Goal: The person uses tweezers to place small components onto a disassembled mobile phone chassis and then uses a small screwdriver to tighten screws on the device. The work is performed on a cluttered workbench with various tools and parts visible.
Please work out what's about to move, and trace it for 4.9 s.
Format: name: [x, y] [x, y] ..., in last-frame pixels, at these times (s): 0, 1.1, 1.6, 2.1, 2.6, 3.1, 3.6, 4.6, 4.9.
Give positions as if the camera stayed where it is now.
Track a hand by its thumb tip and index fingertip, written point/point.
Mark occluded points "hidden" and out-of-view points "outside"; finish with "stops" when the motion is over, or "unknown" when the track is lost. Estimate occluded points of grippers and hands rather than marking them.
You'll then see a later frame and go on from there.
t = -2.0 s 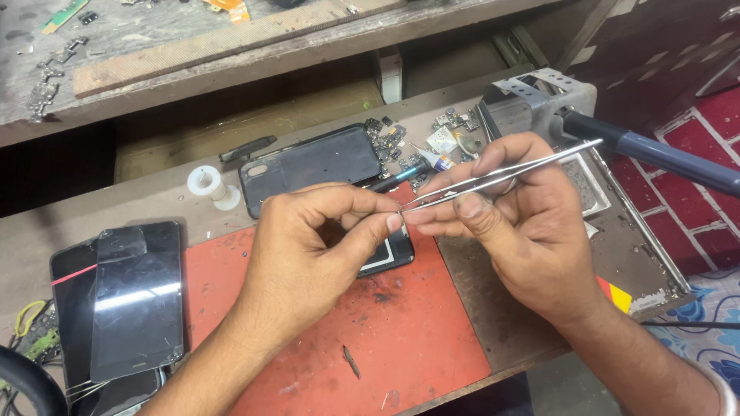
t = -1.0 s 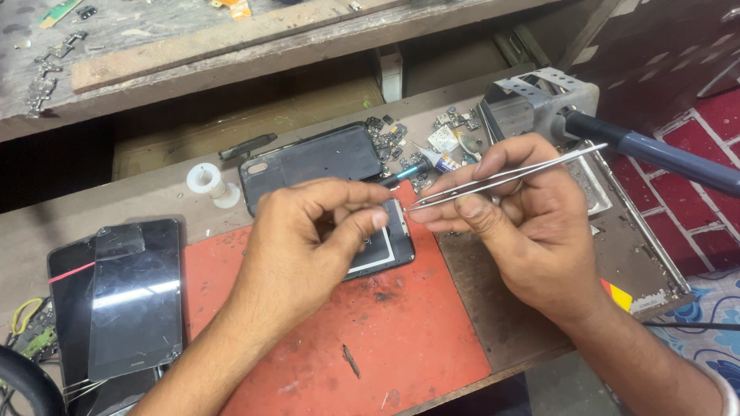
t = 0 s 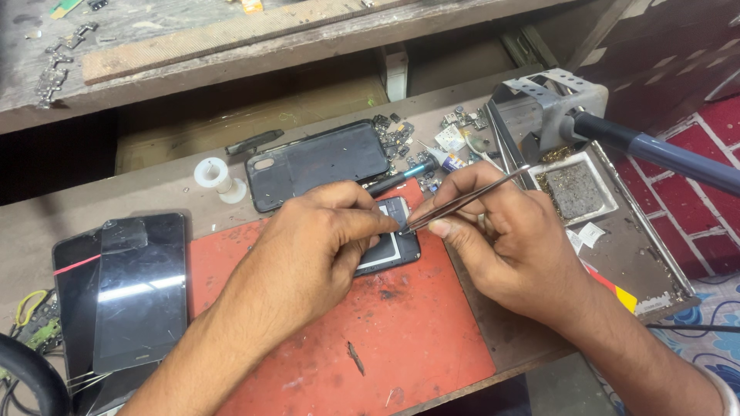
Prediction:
metal tweezers: [469, 198] [467, 195] [475, 188] [482, 177] [515, 143] [517, 148] [499, 151] [416, 181] [421, 194]
left hand: [355, 242]/[397, 222] [350, 252]/[400, 229] [350, 254]/[397, 231] [343, 256]/[392, 232] [314, 157]/[320, 147] [342, 149]/[335, 147] [312, 175]/[320, 168] [317, 251]/[304, 223] [319, 252]/[304, 223]
right hand: [440, 228]/[447, 214] [438, 225]/[442, 201] [449, 214]/[450, 189] [455, 206]/[456, 175] [478, 168]/[486, 136] [480, 175]/[487, 142] [461, 180]/[469, 143] [394, 202]/[399, 169] [391, 219]/[403, 187]

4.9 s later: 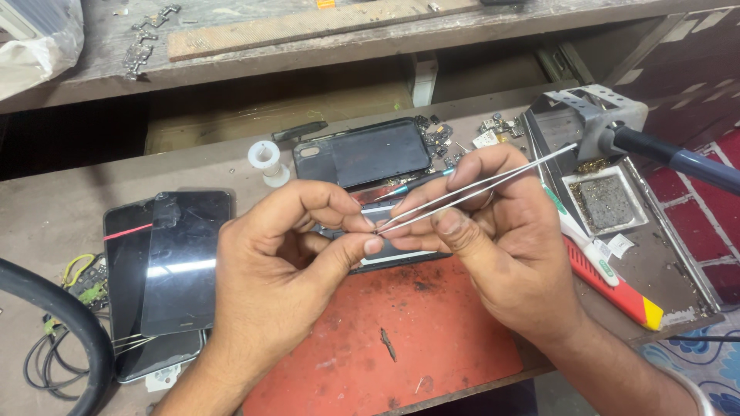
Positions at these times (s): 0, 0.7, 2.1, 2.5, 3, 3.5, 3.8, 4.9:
metal tweezers: [476, 188] [478, 191] [475, 195] [476, 194] [474, 187] [413, 196] [408, 210] [408, 232]
tiny screw: [376, 232] [376, 233] [379, 240] [379, 239] [379, 229] [345, 241] [342, 252] [347, 266]
left hand: [369, 236]/[358, 206] [368, 238]/[360, 205] [370, 244]/[358, 203] [370, 243]/[358, 202] [346, 228]/[335, 167] [290, 235]/[293, 209] [308, 255]/[305, 213] [313, 262]/[314, 212]
right hand: [444, 209]/[458, 181] [447, 214]/[459, 182] [443, 221]/[453, 190] [445, 218]/[453, 188] [441, 206]/[452, 183] [385, 227]/[390, 200] [380, 244]/[382, 218] [382, 260]/[383, 243]

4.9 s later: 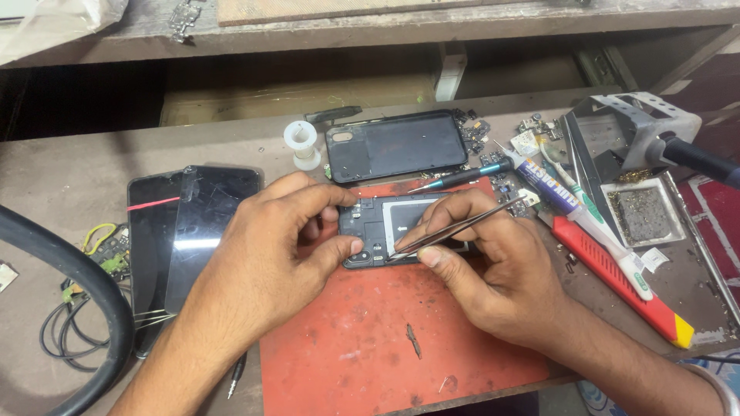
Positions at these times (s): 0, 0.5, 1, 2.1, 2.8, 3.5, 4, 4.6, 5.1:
metal tweezers: [458, 226] [462, 226] [543, 181] [606, 180] [614, 176] [614, 173] [572, 183] [549, 204] [547, 205]
left hand: [355, 249]/[358, 198] [355, 248]/[359, 197] [376, 264]/[365, 198] [401, 137]/[411, 140] [453, 126]/[447, 133] [457, 157]/[428, 159] [433, 216]/[428, 206] [433, 229]/[421, 220] [431, 232]/[419, 222]
right hand: [428, 253]/[431, 236] [432, 258]/[436, 235] [503, 205]/[521, 174] [556, 194]/[581, 168] [564, 190]/[587, 165] [572, 183]/[593, 161] [536, 197]/[546, 169] [516, 217]/[547, 186] [509, 219]/[538, 187]

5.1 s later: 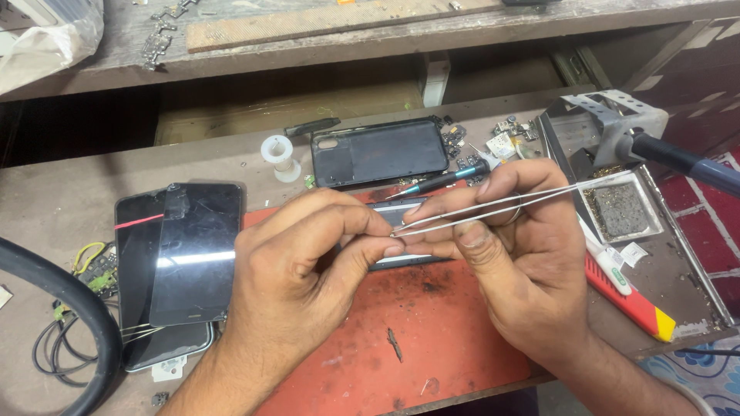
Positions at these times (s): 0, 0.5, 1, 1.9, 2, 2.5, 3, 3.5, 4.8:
metal tweezers: [499, 208] [499, 207] [498, 206] [399, 175] [398, 174] [393, 179] [382, 185] stops
tiny screw: [393, 235] [393, 233] [391, 234] [333, 220] [333, 219] [332, 218] [330, 223] [327, 223] [321, 219]
left hand: [391, 239]/[379, 230] [389, 239]/[379, 232] [387, 240]/[377, 230] [285, 243]/[304, 218] [289, 241]/[303, 217] [290, 248]/[306, 217] [293, 257]/[312, 221] [293, 256]/[313, 219] [314, 236]/[322, 209]
right hand: [465, 223]/[490, 191] [465, 222]/[485, 192] [463, 220]/[482, 191] [369, 203]/[375, 179] [369, 204]/[375, 179] [365, 208]/[372, 186] [362, 210]/[363, 189] [356, 211]/[359, 192] [359, 206]/[361, 183]

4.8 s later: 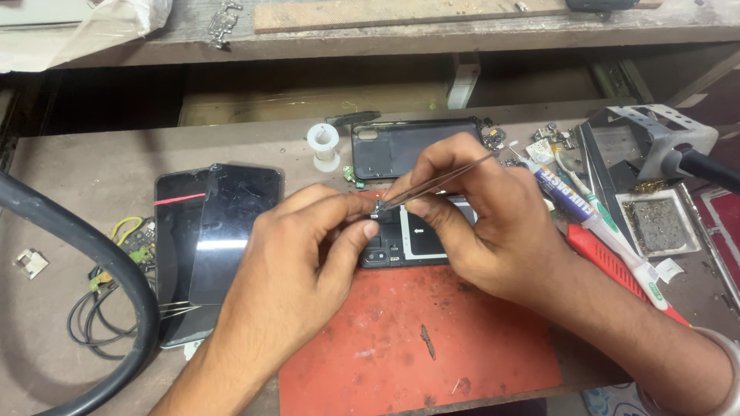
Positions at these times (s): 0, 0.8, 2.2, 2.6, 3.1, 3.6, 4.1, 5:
metal tweezers: [439, 179] [462, 180] [498, 161] [466, 155] [450, 162] [445, 163] [449, 160] [460, 150]
tiny screw: [378, 209] [390, 209] [397, 210] [400, 195] [396, 201] [394, 200] hidden hidden
left hand: [367, 227]/[374, 201] [383, 213]/[393, 222] [392, 221]/[398, 212] [390, 230]/[381, 184] [390, 241]/[381, 186] [390, 241]/[393, 191] [387, 237]/[392, 192] [388, 241]/[397, 206]
right hand: [416, 199]/[423, 176] [438, 201]/[445, 175] [463, 187]/[475, 162] [440, 180]/[447, 161] [427, 185]/[434, 166] [426, 188]/[432, 164] [429, 188]/[436, 163] [434, 183]/[438, 153]

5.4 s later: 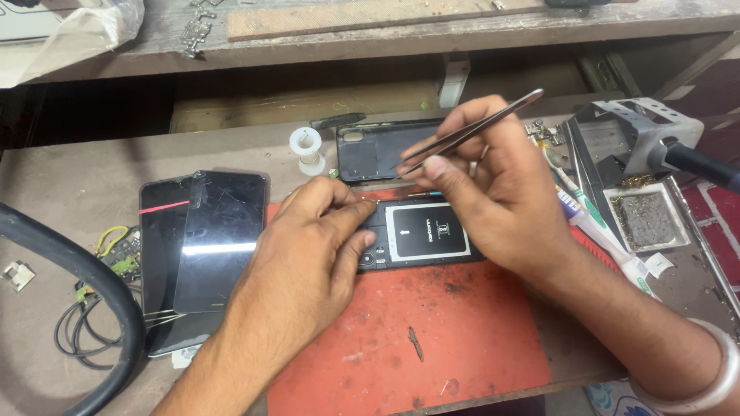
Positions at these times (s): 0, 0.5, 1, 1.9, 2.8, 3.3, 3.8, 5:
metal tweezers: [469, 133] [561, 121] [564, 123] [534, 132] [522, 167] [526, 175] [525, 171] [410, 218]
tiny screw: hidden hidden hidden hidden [413, 210] [410, 212] [412, 211] [358, 260]
left hand: [372, 238]/[376, 204] [346, 172]/[363, 158] [372, 175]/[374, 174] [410, 193]/[405, 188] [403, 209]/[401, 208] [398, 212]/[401, 214] [397, 215]/[403, 211] [337, 246]/[345, 226]
right hand: [436, 161]/[445, 132] [513, 148]/[523, 115] [513, 153]/[526, 121] [495, 164]/[502, 130] [495, 187]/[498, 156] [492, 194]/[503, 168] [490, 191]/[500, 162] [393, 250]/[390, 237]

